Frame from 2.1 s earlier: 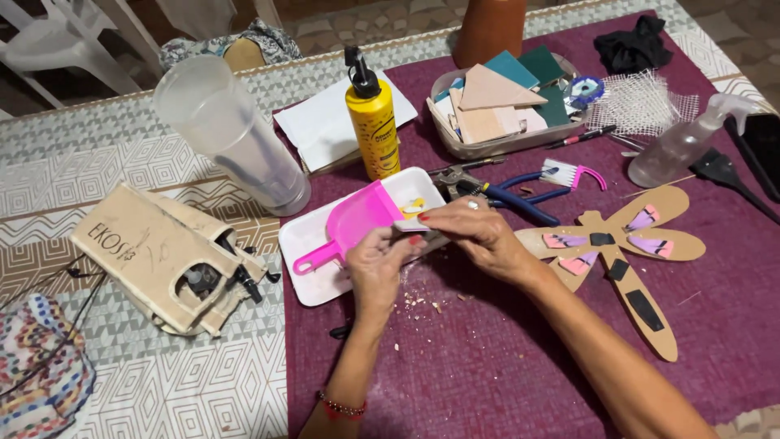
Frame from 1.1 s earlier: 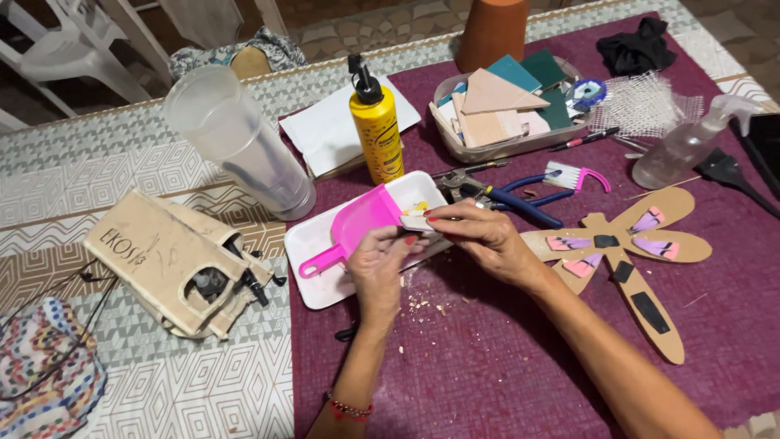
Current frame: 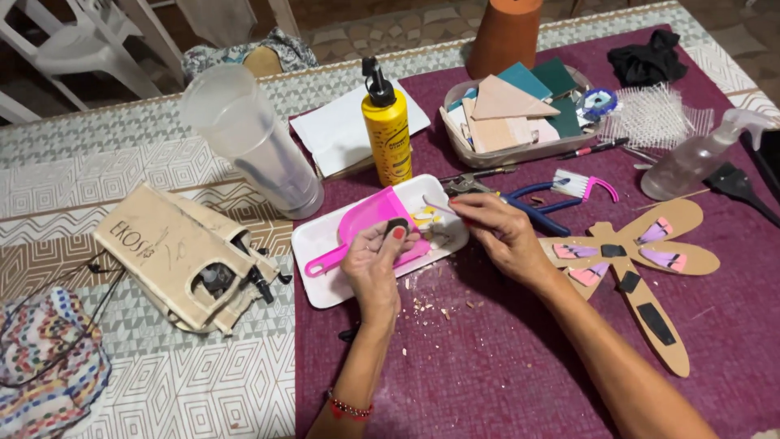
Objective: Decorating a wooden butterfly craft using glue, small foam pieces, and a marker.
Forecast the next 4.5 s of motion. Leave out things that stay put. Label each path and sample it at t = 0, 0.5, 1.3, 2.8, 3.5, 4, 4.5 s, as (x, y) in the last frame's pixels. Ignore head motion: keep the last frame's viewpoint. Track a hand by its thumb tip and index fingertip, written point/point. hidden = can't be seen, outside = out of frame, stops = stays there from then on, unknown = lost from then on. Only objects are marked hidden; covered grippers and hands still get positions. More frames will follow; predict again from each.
flat white nail file: (444, 207) (446, 210) (429, 237) (435, 231) (434, 232) (458, 193) (456, 192)
left hand: (402, 228)/(392, 222) (415, 236)/(391, 220) (422, 245)/(415, 240) (420, 243)/(411, 239) (417, 241)/(412, 237) (403, 230)/(396, 229) (405, 231)/(394, 219)
right hand: (466, 223)/(452, 207) (466, 223)/(453, 206) (453, 242)/(432, 239) (461, 234)/(443, 231) (461, 235)/(443, 231) (478, 207)/(463, 196) (473, 211)/(463, 196)

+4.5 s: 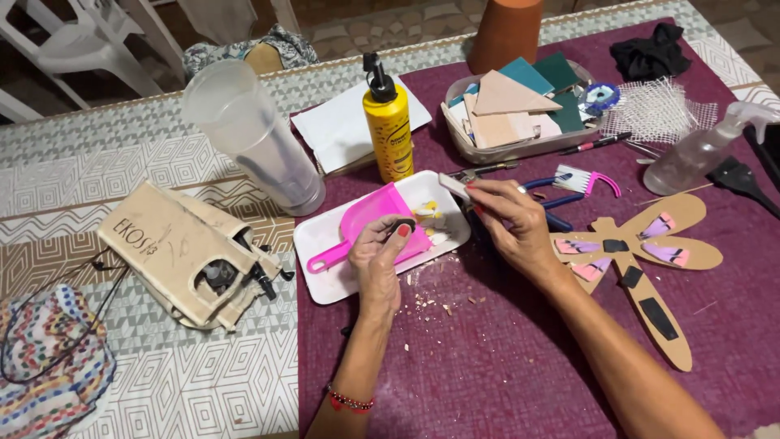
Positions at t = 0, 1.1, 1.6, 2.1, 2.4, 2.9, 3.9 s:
small black rounded tile piece: (403, 226) (414, 238) (417, 246) (416, 245) (415, 245) (415, 243) (418, 231)
flat white nail file: (458, 188) (432, 228) (426, 235) (427, 234) (427, 235) (425, 232) (444, 213)
left hand: (407, 227)/(396, 215) (425, 238)/(366, 194) (444, 249)/(391, 193) (446, 252)/(391, 194) (438, 247)/(383, 190) (437, 246)/(383, 191) (423, 235)/(403, 220)
right hand: (475, 207)/(466, 191) (460, 238)/(441, 229) (454, 245)/(434, 235) (454, 245)/(434, 235) (455, 245)/(435, 235) (451, 243)/(431, 233) (464, 221)/(450, 213)

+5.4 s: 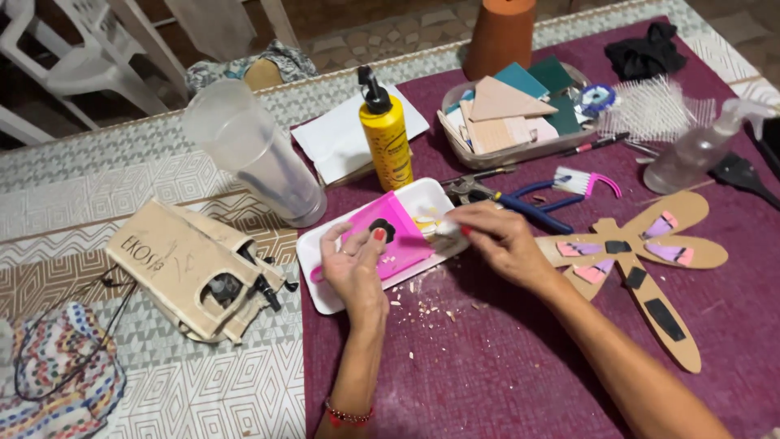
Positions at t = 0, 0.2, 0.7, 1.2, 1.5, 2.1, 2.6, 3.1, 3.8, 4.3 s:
small black rounded tile piece: (381, 229) (396, 231) (429, 250) (434, 258) (435, 257) (434, 256) (425, 247) (413, 240) stops
flat white nail file: (446, 226) (455, 202) (450, 218) (434, 237) (434, 238) (435, 234) (442, 224) (437, 228) (430, 234) (426, 234)
left hand: (381, 232)/(346, 224) (400, 233)/(376, 213) (426, 248)/(420, 232) (434, 255)/(427, 238) (435, 253)/(428, 238) (433, 252)/(427, 238) (425, 248)/(418, 234) (415, 239)/(402, 230) (411, 240)/(399, 231) (415, 243)/(405, 235)
right hand: (465, 230)/(449, 219) (472, 218)/(460, 199) (466, 228)/(452, 207) (456, 244)/(435, 225) (455, 242)/(436, 226) (458, 240)/(439, 225) (464, 228)/(445, 213) (456, 235)/(440, 224) (452, 243)/(436, 234) (450, 244)/(436, 236)

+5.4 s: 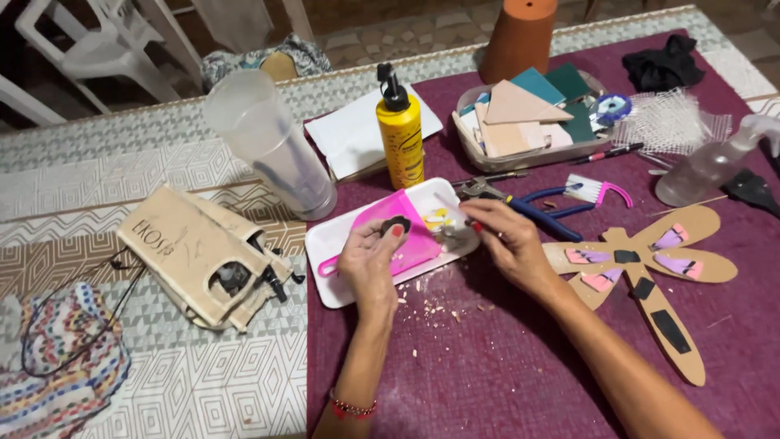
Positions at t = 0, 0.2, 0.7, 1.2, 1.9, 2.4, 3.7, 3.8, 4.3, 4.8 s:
small black rounded tile piece: (395, 226) (408, 227) (431, 233) (439, 237) hidden hidden hidden hidden hidden (428, 243)
flat white nail file: (457, 212) (458, 212) (459, 216) (464, 224) (446, 248) (443, 251) (452, 242) (439, 255) (445, 252) (477, 201)
left hand: (401, 225)/(385, 219) (412, 230)/(394, 226) (431, 240)/(423, 229) (443, 244)/(433, 238) (446, 253)/(437, 244) (446, 254)/(437, 247) (445, 257)/(436, 250) (444, 261)/(436, 253) (450, 257)/(440, 250) (439, 244)/(430, 239)
right hand: (473, 226)/(461, 211) (474, 226)/(462, 209) (482, 223)/(466, 211) (473, 229)/(465, 211) (459, 255)/(444, 239) (456, 257)/(442, 242) (466, 247)/(453, 231) (456, 261)/(437, 244) (465, 260)/(446, 243) (488, 213)/(480, 195)

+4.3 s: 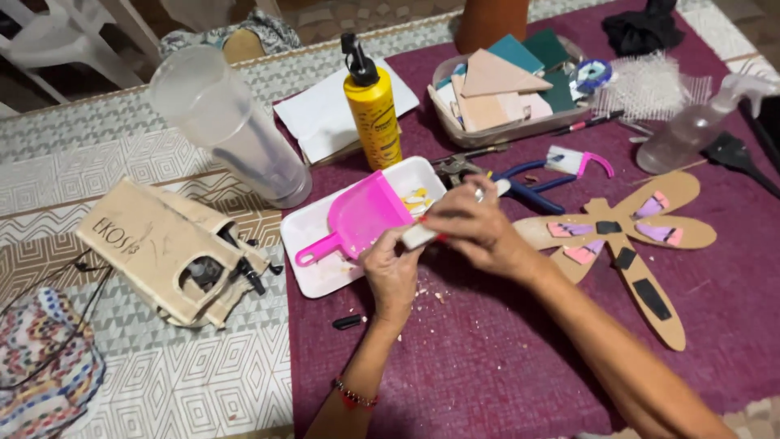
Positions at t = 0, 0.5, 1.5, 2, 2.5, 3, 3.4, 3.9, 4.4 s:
small black rounded tile piece: hidden (405, 225) (405, 222) (383, 210) (376, 219) (384, 219) (389, 219) (395, 218) (457, 228)
flat white nail file: (422, 234) (452, 179) (426, 212) (435, 200) (432, 200) (429, 201) (435, 195) (419, 252) (482, 310)
left hand: (428, 239)/(417, 232) (416, 226)/(407, 221) (405, 222)/(384, 214) (385, 218)/(370, 196) (387, 214)/(373, 205) (339, 216)/(378, 205) (354, 216)/(375, 199) (387, 221)/(387, 201) (439, 221)/(433, 199)
right hand: (442, 241)/(422, 225) (465, 190)/(455, 172) (441, 215)/(427, 213) (450, 204)/(436, 201) (446, 208)/(437, 198) (440, 216)/(434, 205) (446, 209)/(438, 199) (430, 252)/(416, 223) (473, 249)/(461, 236)

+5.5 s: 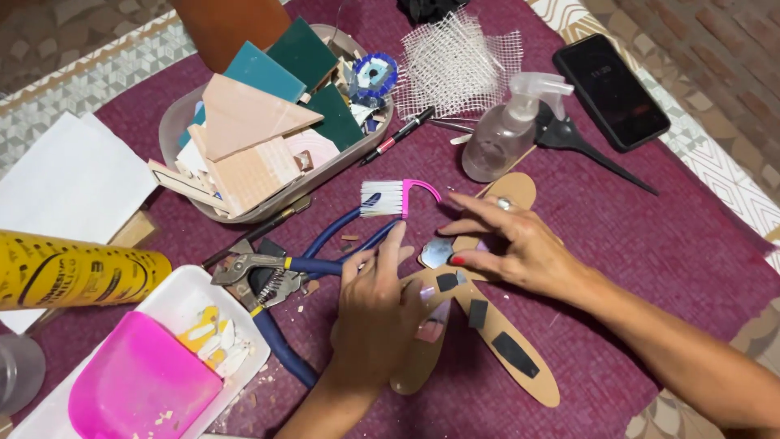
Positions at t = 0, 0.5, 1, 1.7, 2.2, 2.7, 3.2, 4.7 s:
left hand: (416, 289)/(401, 223) (433, 276)/(409, 221) (435, 280)/(405, 219) (417, 269)/(407, 215) (414, 267)/(411, 225) (388, 268)/(404, 211) (389, 263)/(403, 213) (413, 261)/(411, 220)
right hand: (454, 266)/(446, 194) (453, 253)/(449, 197) (460, 241)/(456, 185) (452, 256)/(448, 193) (453, 256)/(447, 195) (458, 256)/(450, 192) (448, 264)/(443, 198) (474, 239)/(473, 163)

